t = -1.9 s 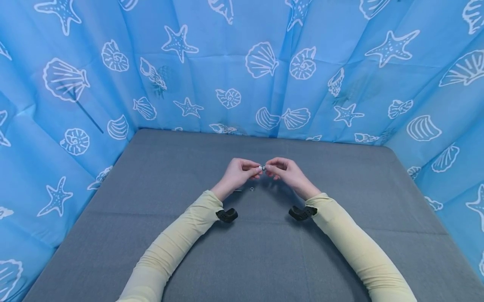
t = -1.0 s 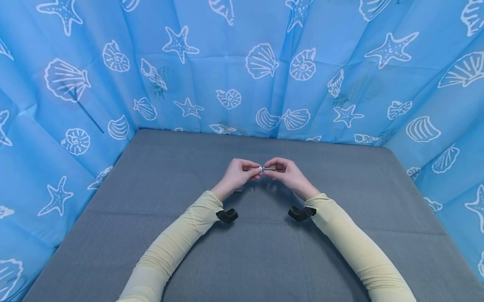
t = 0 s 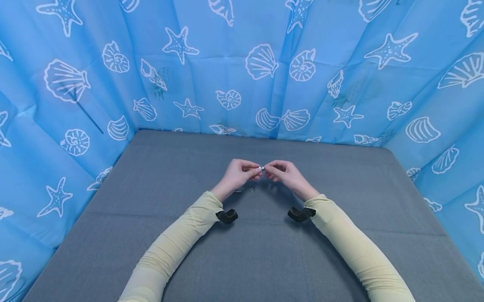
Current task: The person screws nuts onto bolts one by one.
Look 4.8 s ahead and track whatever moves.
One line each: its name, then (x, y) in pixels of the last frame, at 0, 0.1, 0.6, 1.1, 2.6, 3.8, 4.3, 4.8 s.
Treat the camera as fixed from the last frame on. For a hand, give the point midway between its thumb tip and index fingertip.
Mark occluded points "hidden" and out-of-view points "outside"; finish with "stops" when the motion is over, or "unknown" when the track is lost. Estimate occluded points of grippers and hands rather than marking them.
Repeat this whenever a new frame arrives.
silver bolt: (264, 169) (265, 169) (266, 169) (265, 170) (268, 170) (266, 167) (272, 162) (274, 162)
silver hex nut: (263, 169) (262, 169) (262, 169) (261, 170) (263, 169) (262, 166) (269, 162) (271, 162)
left hand: (266, 169) (266, 169) (266, 169) (266, 170) (267, 170) (267, 167) (273, 161) (275, 160)
right hand: (269, 169) (269, 169) (268, 169) (268, 170) (268, 170) (274, 167) (284, 163) (285, 162)

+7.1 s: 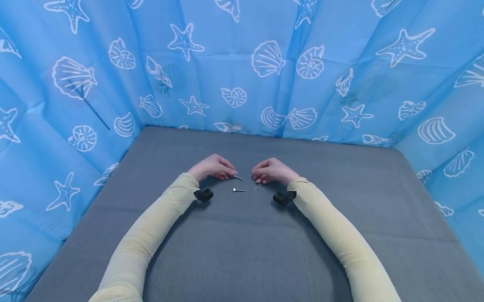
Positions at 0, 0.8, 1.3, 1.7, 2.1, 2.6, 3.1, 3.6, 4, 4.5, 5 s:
silver bolt: (238, 177) (238, 178) (238, 178) (239, 178) (241, 172) (257, 157) (265, 155) (267, 156) (267, 158) (268, 163) (269, 164)
silver hex nut: (250, 176) (250, 176) (250, 176) (251, 175) (255, 171) (263, 158) (270, 154) (271, 155) (271, 158) (272, 162) (273, 164)
left hand: (241, 172) (241, 177) (241, 178) (241, 177) (243, 171) (257, 159) (266, 157) (268, 158) (268, 160) (270, 165) (270, 166)
right hand: (257, 173) (254, 176) (255, 177) (256, 176) (260, 169) (267, 159) (275, 154) (277, 155) (276, 158) (278, 162) (279, 162)

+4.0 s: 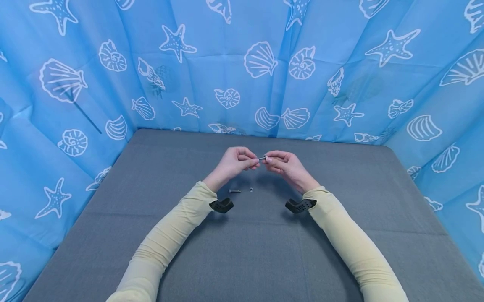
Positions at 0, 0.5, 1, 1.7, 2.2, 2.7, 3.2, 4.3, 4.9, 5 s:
silver bolt: (262, 159) (263, 163) (264, 164) (265, 162) (267, 163) stops
silver hex nut: (265, 158) (266, 162) (268, 164) (270, 162) (272, 163) stops
right hand: (270, 158) (272, 161) (273, 162) (275, 161) (277, 161) (277, 165) stops

